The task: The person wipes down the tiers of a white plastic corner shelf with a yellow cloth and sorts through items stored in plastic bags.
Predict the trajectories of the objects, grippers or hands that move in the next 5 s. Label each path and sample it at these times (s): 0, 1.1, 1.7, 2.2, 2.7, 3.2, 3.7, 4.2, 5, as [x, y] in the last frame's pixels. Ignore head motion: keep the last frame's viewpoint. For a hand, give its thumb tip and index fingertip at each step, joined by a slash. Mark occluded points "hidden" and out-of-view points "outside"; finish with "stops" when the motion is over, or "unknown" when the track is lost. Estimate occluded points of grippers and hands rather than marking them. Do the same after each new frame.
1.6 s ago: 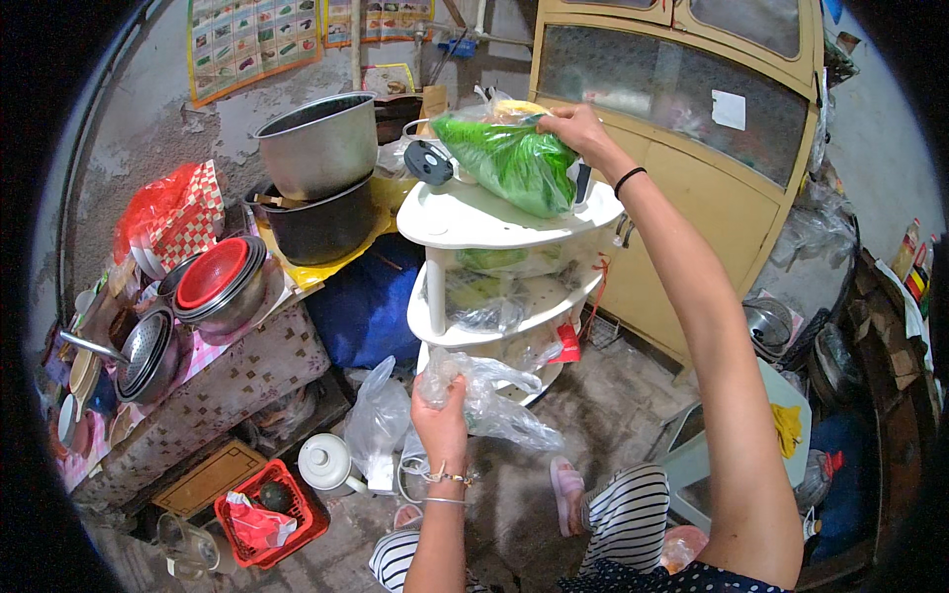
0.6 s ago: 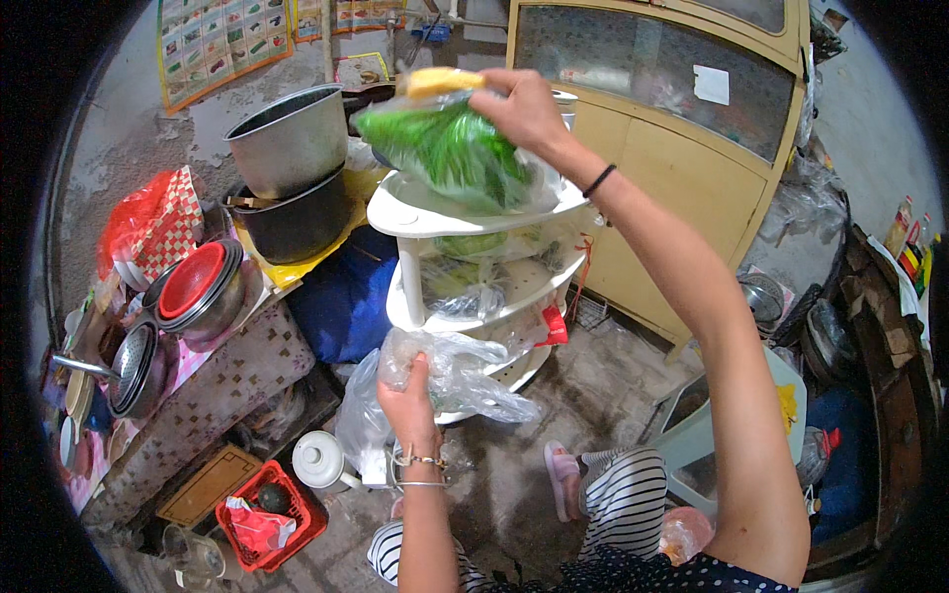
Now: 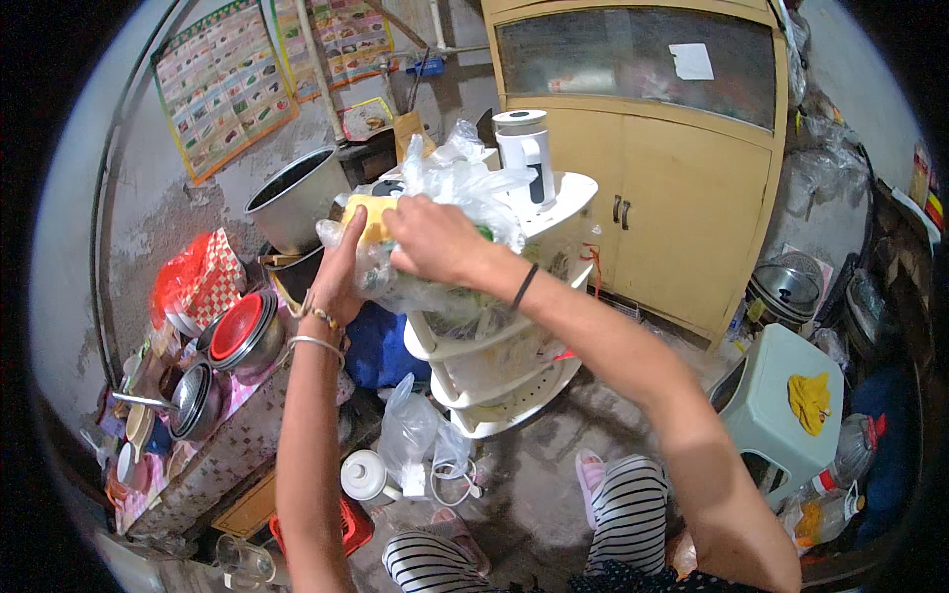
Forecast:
bag of green vegetables: [437, 279] [449, 253] [449, 257] [446, 268] [444, 264] [450, 263] stops
yellow food in clear wrap: [369, 218] [382, 222] [382, 222] [382, 230] [368, 234] [356, 235] [357, 233] [359, 229] [384, 238]
crumpled clear plastic bag: [356, 264] [343, 243] [341, 240] [345, 233] stops
clear bag of white powder: [492, 219] [492, 219] [492, 219] [492, 219] [441, 214] [444, 205] [448, 209] [450, 207] [438, 214]
translucent white plastic bag: [452, 181] [471, 176] [394, 134] [380, 168] [359, 182] [373, 183] [373, 183] [377, 179] [367, 183]
left hand: [356, 215]/[382, 225] [387, 218]/[381, 232] [387, 224]/[375, 229] [385, 217]/[393, 222] [393, 219]/[378, 231] [393, 224]/[383, 233] [398, 222]/[387, 230] [395, 214]/[387, 223] [362, 204]/[383, 228]
right hand: [402, 251]/[403, 226] [489, 176]/[490, 170] [435, 62]/[421, 59] [413, 181]/[404, 172] [396, 180]/[392, 182] [426, 163]/[425, 145] [439, 175]/[443, 179] [446, 168]/[444, 174] [435, 184]/[437, 169]

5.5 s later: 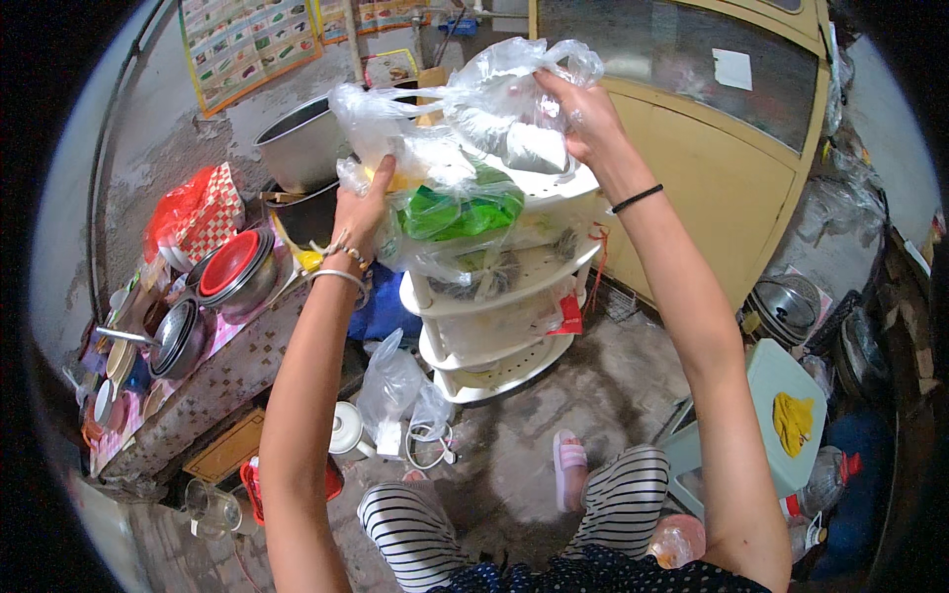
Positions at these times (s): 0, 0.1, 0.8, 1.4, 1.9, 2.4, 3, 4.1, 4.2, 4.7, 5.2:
crumpled clear plastic bag: [353, 175] [351, 179] [422, 372] [402, 399] [377, 409] [363, 412] [361, 405] [331, 389] [343, 398] stops
clear bag of white powder: [516, 116] [529, 115] [544, 312] [526, 380] [504, 402] [501, 402] [555, 370] [564, 377] [562, 376] [575, 380] [573, 379]
translucent white plastic bag: [378, 126] [382, 127] [383, 145] hidden hidden hidden hidden hidden hidden hidden hidden
translucent plastic bag with handles: [389, 381] [389, 381] [389, 381] [389, 381] [389, 381] [389, 381] [389, 381] [389, 381] [389, 381] [327, 397] [310, 411]
left hand: [391, 158]/[381, 168] [387, 165]/[378, 173] [465, 345]/[447, 322] [463, 372]/[456, 350] [441, 369]/[444, 363] [424, 365]/[434, 360] [353, 350]/[406, 337] [376, 383]/[344, 364] [379, 382]/[349, 364] [293, 410]/[293, 419] [285, 435]/[274, 433]
right hand: [536, 73]/[529, 67] [552, 76]/[542, 70] [561, 264]/[557, 261] [518, 334]/[516, 334] [508, 353]/[498, 353] [514, 352]/[503, 355] [560, 334]/[551, 339] [562, 344]/[560, 346] [559, 344]/[558, 346] [575, 347]/[572, 346] [578, 347]/[575, 346]

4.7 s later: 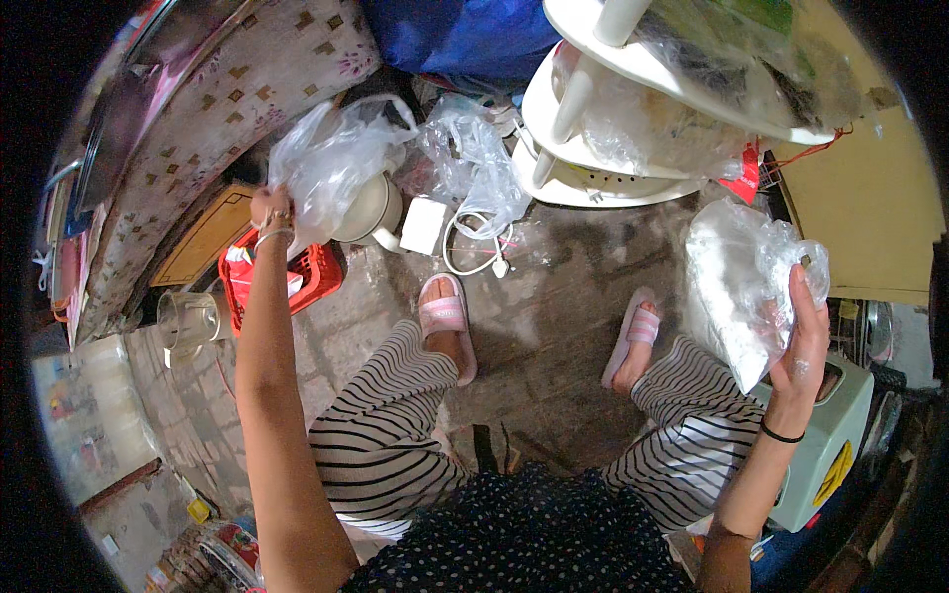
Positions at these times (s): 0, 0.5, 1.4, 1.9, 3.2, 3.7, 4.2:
clear bag of white powder: [746, 289] [745, 286] [744, 283] [745, 293] [580, 274] [548, 329] [522, 414]
translucent plastic bag with handles: [335, 160] [308, 180] [314, 266] stops
clear plastic bag with red print: [449, 141] [449, 141] [411, 131] [884, 490] [590, 385] [557, 453] [520, 493]
left hand: [282, 183]/[280, 196] [269, 218]/[255, 216] [360, 118]/[374, 131] [345, 169]/[315, 147] [466, 351]/[469, 332] [517, 404]/[510, 400] [472, 393]/[474, 385]
right hand: [798, 272]/[784, 257] [801, 274]/[789, 260] [795, 268]/[786, 259] [790, 267]/[775, 253] [658, 226]/[617, 205] [559, 293]/[543, 288] [533, 417]/[516, 379]

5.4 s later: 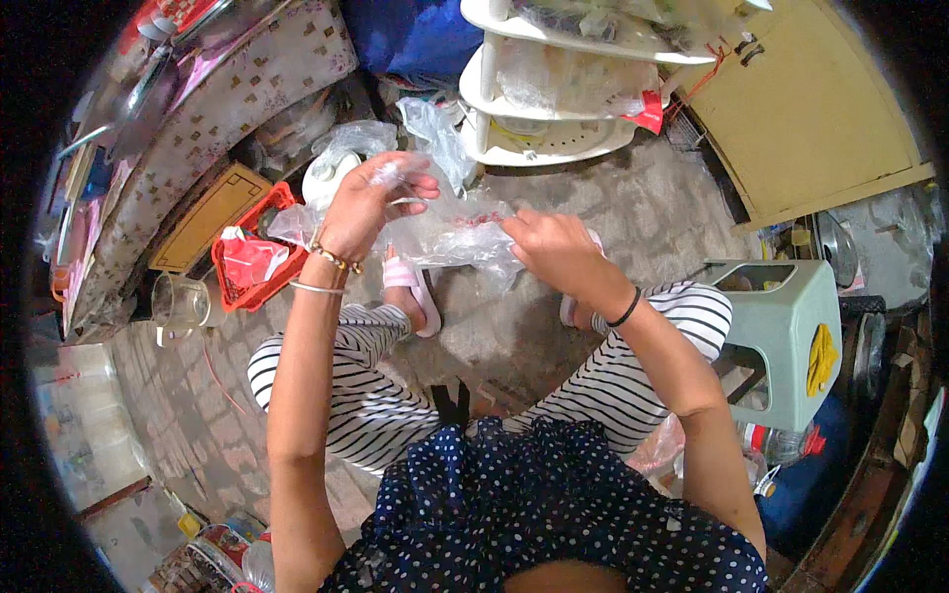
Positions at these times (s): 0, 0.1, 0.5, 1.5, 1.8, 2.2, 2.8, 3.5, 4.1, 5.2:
clear plastic bag with red print: [452, 230] [452, 230] [510, 276] [505, 161] [514, 172] [564, 105] [553, 106] [546, 101] [560, 96] [530, 119]
yellow cloth: [821, 357] [821, 357] [821, 357] [830, 343] [830, 334] outside outside outside outside outside
white electric blender jug: hidden hidden outside outside outside outside outside outside outside [895, 127]
left hand: [403, 165]/[422, 163] [421, 171]/[435, 157] [501, 242]/[510, 172] [481, 93]/[483, 104] [486, 97]/[486, 107] [513, 38]/[510, 49] [512, 29]/[511, 43] [497, 32]/[498, 43] [516, 36]/[515, 45] [485, 37]/[489, 46]
right hand: [522, 245]/[512, 229] [513, 233]/[505, 214] [494, 205]/[480, 178] [826, 344]/[846, 342] [828, 334]/[833, 339] outside outside outside outside unknown

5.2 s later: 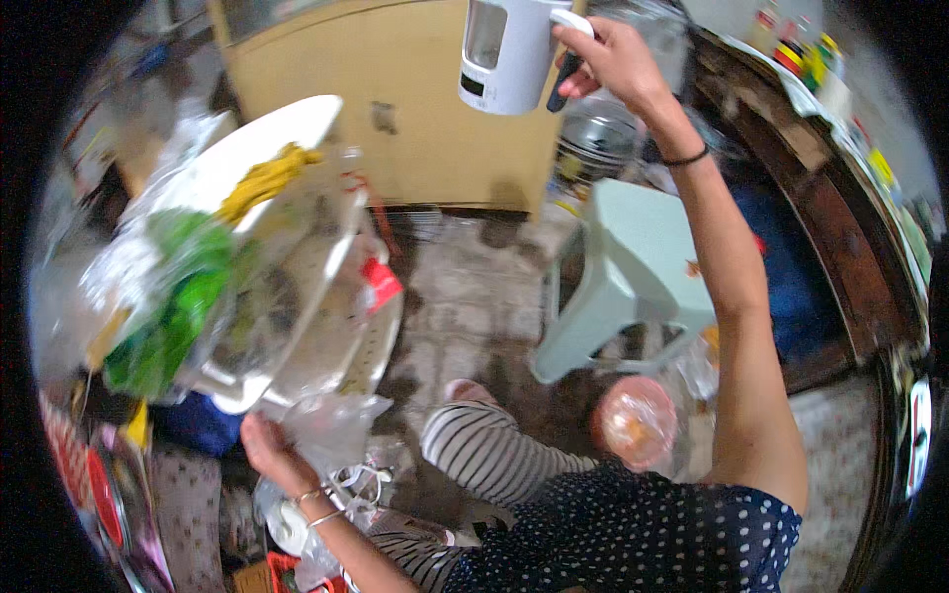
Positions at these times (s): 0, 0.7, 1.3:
clear plastic bag with red print: [329, 427] [331, 405] [312, 412]
white electric blender jug: [509, 52] [681, 206] [661, 180]
left hand: [251, 416]/[259, 413] [261, 392]/[273, 399] [251, 396]/[261, 402]
right hand: [559, 33]/[563, 49] [704, 230]/[708, 230] [306, 154]/[282, 132]

